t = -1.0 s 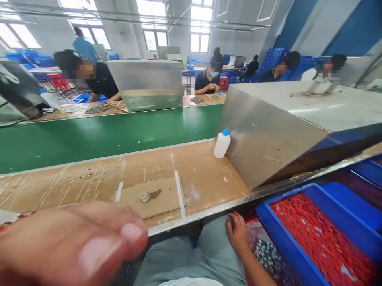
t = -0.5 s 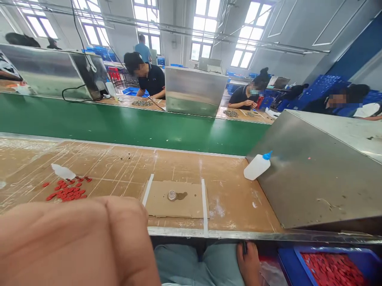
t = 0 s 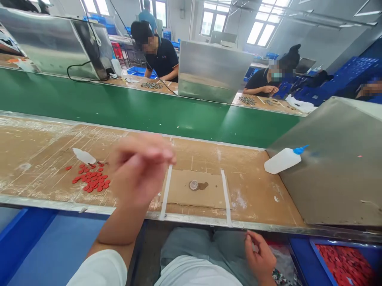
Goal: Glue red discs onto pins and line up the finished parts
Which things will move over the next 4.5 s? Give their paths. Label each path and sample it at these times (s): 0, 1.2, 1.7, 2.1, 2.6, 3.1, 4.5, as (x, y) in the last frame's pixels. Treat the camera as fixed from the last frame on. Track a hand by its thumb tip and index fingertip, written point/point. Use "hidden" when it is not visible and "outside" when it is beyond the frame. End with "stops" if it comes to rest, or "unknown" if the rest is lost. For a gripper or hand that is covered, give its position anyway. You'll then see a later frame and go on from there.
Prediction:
right hand: (247, 238)/(248, 231) (221, 162)/(211, 148) (229, 156)/(208, 150) (229, 163)/(210, 150) (233, 151)/(231, 153) (226, 152)/(223, 155) (243, 151)/(228, 147)

